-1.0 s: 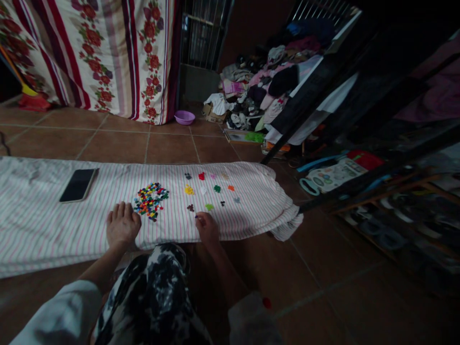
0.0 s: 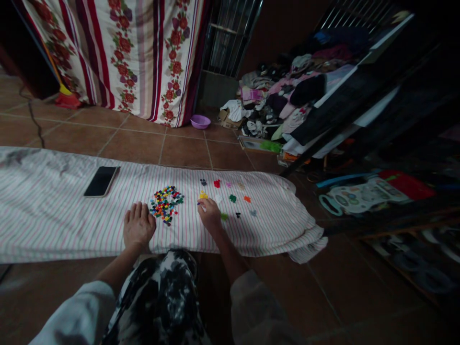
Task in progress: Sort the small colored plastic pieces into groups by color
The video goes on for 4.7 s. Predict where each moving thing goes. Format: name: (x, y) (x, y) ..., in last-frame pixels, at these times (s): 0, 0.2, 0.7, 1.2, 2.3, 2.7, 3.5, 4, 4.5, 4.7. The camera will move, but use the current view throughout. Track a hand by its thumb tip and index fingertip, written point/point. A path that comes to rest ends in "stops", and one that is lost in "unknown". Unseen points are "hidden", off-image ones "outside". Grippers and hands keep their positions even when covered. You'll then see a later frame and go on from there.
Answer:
dark blue plastic piece: (199, 204) (198, 193) (192, 181) stops
dark green plastic piece: hidden hidden hidden hidden hidden (183, 200) (183, 203) (184, 208) (218, 202) (232, 198)
right hand: (201, 205)/(197, 203) (200, 195)/(196, 192) (194, 183)/(191, 182) (194, 182)/(190, 182) (187, 207)/(183, 202) (183, 205)/(182, 203) (186, 210)/(182, 206) (187, 212)/(182, 207) (221, 204)/(216, 199) (233, 200)/(229, 197)

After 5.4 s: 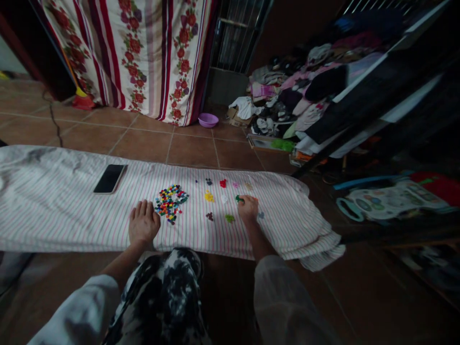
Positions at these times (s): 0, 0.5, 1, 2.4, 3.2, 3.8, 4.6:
dark blue plastic piece: hidden hidden (173, 207) (197, 181) stops
right hand: (242, 202)/(238, 199) (228, 196)/(225, 193) (175, 210)/(172, 210) (200, 183)/(198, 181) (198, 183)/(195, 180) (190, 193)/(187, 189) (176, 215)/(173, 215)

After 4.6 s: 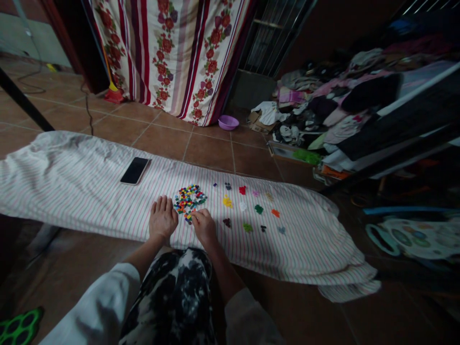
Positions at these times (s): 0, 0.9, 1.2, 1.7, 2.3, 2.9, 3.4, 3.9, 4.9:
dark blue plastic piece: hidden (177, 203) (178, 202) (204, 193) (216, 186) (216, 186) hidden hidden hidden
right hand: (193, 216)/(190, 215) (180, 205)/(176, 203) (180, 203)/(177, 202) (206, 194)/(204, 191) (219, 189)/(218, 186) (218, 192)/(214, 191) (218, 194)/(213, 190) (209, 204)/(204, 200) (199, 214)/(195, 210)

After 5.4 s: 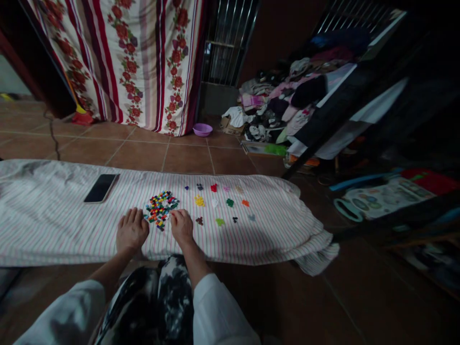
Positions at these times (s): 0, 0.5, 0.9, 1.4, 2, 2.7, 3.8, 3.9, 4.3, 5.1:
red plastic piece: (171, 215) (170, 216) (171, 214) (173, 215) (203, 192) (217, 189) hidden hidden hidden hidden
brown plastic piece: hidden hidden hidden hidden hidden hidden (161, 229) (161, 229) (161, 227) (205, 223)
right hand: (172, 217)/(169, 213) (171, 216)/(169, 215) (172, 217)/(170, 215) (174, 216)/(170, 213) (204, 194)/(200, 192) (221, 193)/(216, 187) (182, 229)/(176, 227) (176, 230)/(170, 229) (162, 230)/(161, 228) (206, 224)/(206, 219)

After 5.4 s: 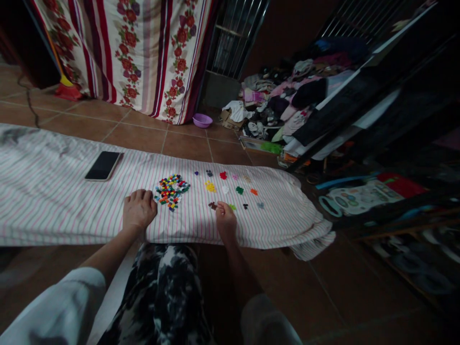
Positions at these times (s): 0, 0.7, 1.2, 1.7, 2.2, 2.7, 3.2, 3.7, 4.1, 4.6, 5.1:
dark gray plastic piece: hidden hidden (171, 211) (174, 211) (178, 210) (186, 206) (185, 206) (203, 187) (215, 175) stops
right hand: (219, 209)/(216, 203) (210, 210)/(206, 205) (173, 211)/(173, 209) (178, 214)/(175, 213) (180, 214)/(179, 211) (185, 210)/(184, 205) (185, 209)/(184, 204) unknown

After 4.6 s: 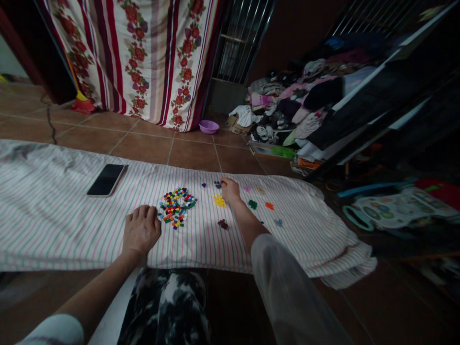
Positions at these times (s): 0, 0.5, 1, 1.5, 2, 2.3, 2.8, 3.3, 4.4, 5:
black plastic piece: hidden hidden hidden hidden hidden hidden (181, 220) (187, 221) (265, 227) (264, 229)
right hand: (224, 184)/(218, 181) (228, 188)/(221, 186) (225, 192)/(217, 190) (226, 192)/(216, 188) (217, 193)/(208, 190) (189, 216)/(181, 214) (185, 221)/(178, 221) (188, 224)/(185, 221) (269, 231)/(264, 225) (220, 231)/(213, 227)

